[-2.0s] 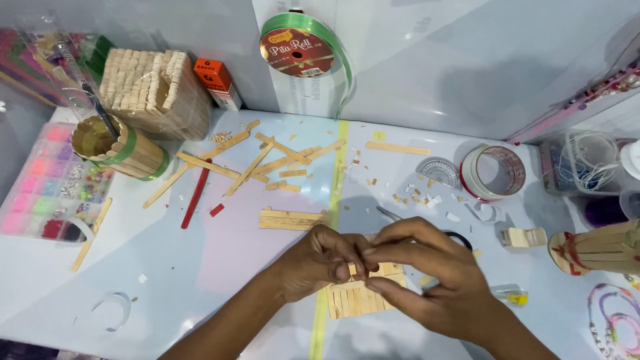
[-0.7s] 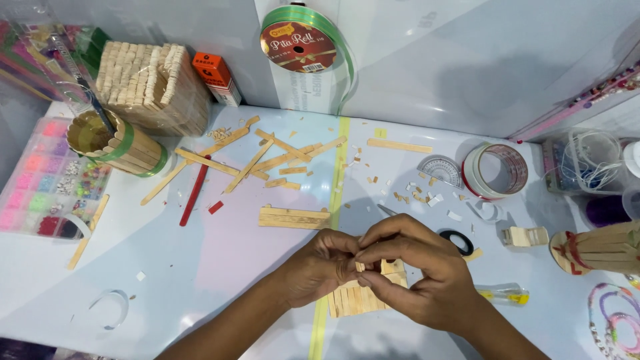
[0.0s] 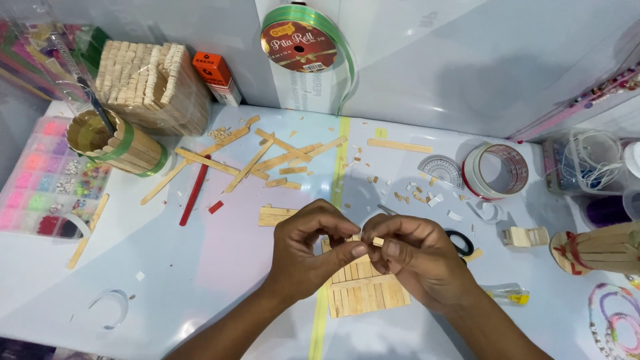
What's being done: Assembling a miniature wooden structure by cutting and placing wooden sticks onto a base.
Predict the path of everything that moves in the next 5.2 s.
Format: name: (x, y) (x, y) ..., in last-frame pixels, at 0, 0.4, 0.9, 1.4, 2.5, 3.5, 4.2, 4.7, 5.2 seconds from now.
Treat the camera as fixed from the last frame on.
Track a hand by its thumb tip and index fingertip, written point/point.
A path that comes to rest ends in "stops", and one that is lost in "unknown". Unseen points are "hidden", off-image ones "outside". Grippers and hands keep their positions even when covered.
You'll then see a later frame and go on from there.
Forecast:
tiny cut wooden piece: (378, 241) (368, 248) (365, 253) (367, 242) (367, 252) (371, 248) (383, 236) (455, 210) (457, 219)
left hand: (366, 247)/(355, 234) (359, 251)/(367, 239) (361, 255)/(365, 245) (360, 254)/(360, 235) (366, 266)/(368, 250) (373, 256)/(370, 242) (382, 268)/(385, 229) (385, 279)/(370, 233) (381, 276)/(367, 244)
right hand: (386, 246)/(371, 237) (377, 253)/(367, 240) (371, 247)/(360, 248) (375, 252)/(373, 236) (384, 258)/(369, 252) (378, 257)/(374, 245) (383, 246)/(388, 232) (455, 217)/(463, 207) (461, 227)/(465, 214)

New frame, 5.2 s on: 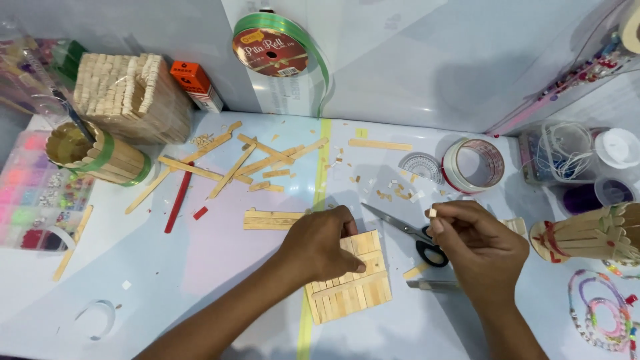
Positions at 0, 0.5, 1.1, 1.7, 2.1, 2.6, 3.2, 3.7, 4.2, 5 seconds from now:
square popsicle-stick panel: (347, 278) (350, 250) (370, 265) (373, 274) (373, 275) (372, 275) (371, 275) (369, 273) (369, 281) (364, 288)
tiny cut wooden piece: (431, 213) (426, 214) (391, 227) (382, 230) (380, 229) (379, 228) (378, 227) (377, 225) (376, 225) (377, 232)
left hand: (363, 273)/(349, 242) (352, 225)/(349, 231) (377, 242)/(374, 247) (378, 254)/(391, 248) (379, 253)/(390, 249) (378, 250)/(380, 258) (377, 251)/(384, 256) (378, 251)/(381, 253) (376, 255)/(348, 263) (375, 261)/(387, 251)
right hand: (435, 220)/(439, 207) (429, 222)/(433, 210) (392, 234)/(396, 223) (386, 235)/(388, 222) (384, 234)/(387, 221) (383, 234)/(386, 221) (382, 233)/(383, 223) (383, 235)/(389, 222) (400, 228)/(401, 217) (385, 240)/(392, 222)

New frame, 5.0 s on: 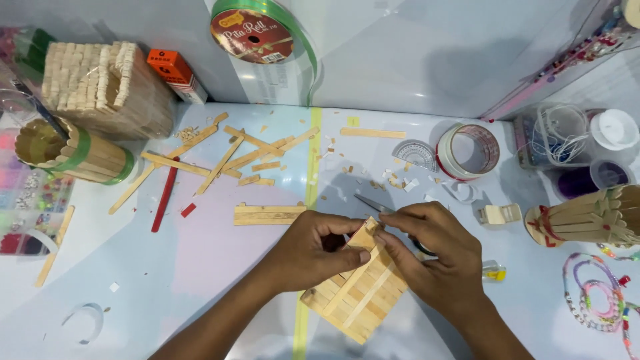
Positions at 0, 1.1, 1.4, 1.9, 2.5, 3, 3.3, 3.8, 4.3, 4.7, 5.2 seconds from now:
square popsicle-stick panel: (359, 282) (363, 280) (363, 278) (365, 277) (364, 280) (382, 240) (378, 234) (372, 241) (373, 240) (367, 239) (365, 242)
tiny cut wooden piece: (371, 225) (371, 226) (373, 228) (374, 229) (377, 238) hidden hidden hidden hidden hidden hidden
left hand: (369, 255)/(382, 244) (366, 253)/(370, 261) (365, 253)/(368, 260) (367, 251)/(366, 260) (370, 264)/(354, 275) (341, 219)/(347, 205) (337, 211)/(339, 209) (335, 210)/(338, 211) (337, 219)/(336, 196) (336, 213)/(338, 199) (335, 209)/(334, 213)
right hand: (379, 233)/(386, 214) (375, 229)/(380, 225) (377, 232)/(379, 226) (375, 230)/(381, 228) (380, 244)/(375, 240) (425, 203)/(418, 203) (434, 199)/(419, 195) (424, 206)/(406, 202) (413, 213)/(408, 197) (412, 210)/(405, 201) (405, 212)/(398, 207)

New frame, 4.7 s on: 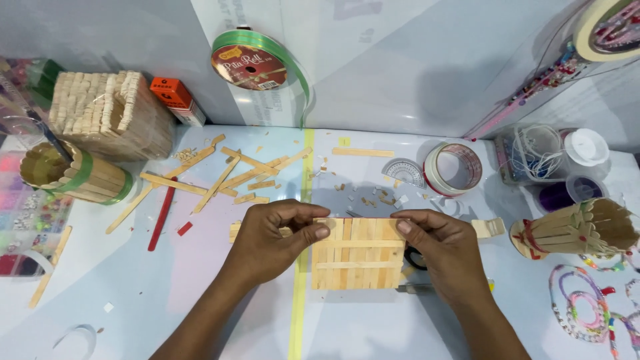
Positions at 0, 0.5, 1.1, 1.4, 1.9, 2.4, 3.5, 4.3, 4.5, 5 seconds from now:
square popsicle-stick panel: (358, 253) (356, 256) (346, 249) (245, 185) (226, 172) (236, 183) (297, 221) (293, 220) (289, 220) (289, 224)
narrow popsicle-stick panel: (235, 233) (235, 233) (235, 233) (235, 233) (235, 233) (262, 231) (281, 181) stops
left hand: (328, 229)/(329, 215) (327, 225)/(326, 228) (328, 229)/(331, 220) (214, 158)/(213, 162) (187, 153)/(184, 156) (206, 156)/(204, 165) (280, 192)/(278, 197) (276, 195)/(274, 193) (279, 192)/(275, 171) (282, 195)/(274, 165)
right hand: (400, 225)/(394, 216) (393, 227)/(387, 222) (393, 214)/(382, 209) (425, 215)/(420, 202) (305, 235)/(297, 218) (286, 237)/(290, 230) (326, 182)/(315, 178) (325, 188)/(311, 184) stops

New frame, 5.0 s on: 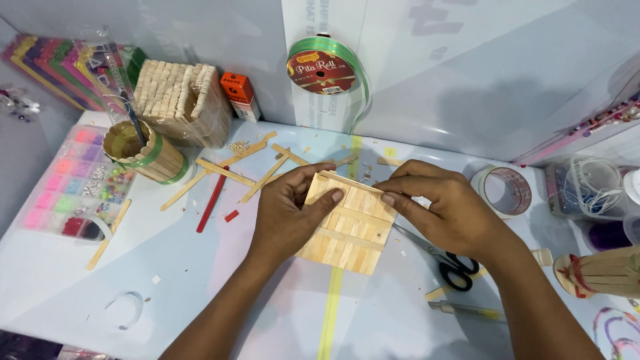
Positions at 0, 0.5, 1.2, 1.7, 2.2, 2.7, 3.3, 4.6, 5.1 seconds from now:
square popsicle-stick panel: (345, 224) (346, 225) (345, 226) (345, 227) (345, 229) (344, 227) (343, 224) (353, 274) (352, 275)
narrow popsicle-stick panel: (352, 183) (354, 184) (353, 181) (353, 182) (352, 184) (351, 183) (350, 181) (356, 236) (357, 237)
left hand: (342, 195)/(336, 167) (344, 195)/(338, 166) (338, 197)/(332, 163) (338, 199)/(331, 165) (336, 199)/(330, 168) (334, 199)/(328, 167) (338, 196)/(331, 167) (318, 250)/(329, 219) (318, 242)/(328, 216)
right hand: (387, 193)/(369, 191) (389, 197)/(373, 191) (389, 194)/(377, 188) (389, 197)/(374, 196) (390, 198)/(374, 199) (388, 200)/(373, 198) (385, 196)/(374, 196) (378, 245)/(370, 239) (388, 243)/(375, 232)

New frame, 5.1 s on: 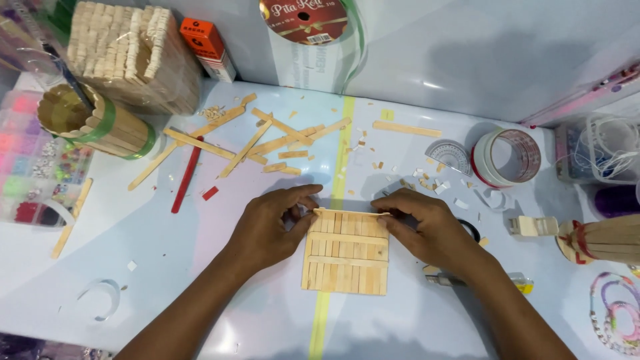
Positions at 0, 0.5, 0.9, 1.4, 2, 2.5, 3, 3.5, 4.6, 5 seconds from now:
right hand: (385, 218)/(371, 206) (397, 218)/(384, 211) (395, 221)/(384, 215) (400, 220)/(385, 218) (400, 222)/(385, 218) (400, 223)/(385, 220) (399, 224)/(384, 219) (400, 223)/(386, 220) (392, 228)/(384, 221) (392, 226)/(386, 223)

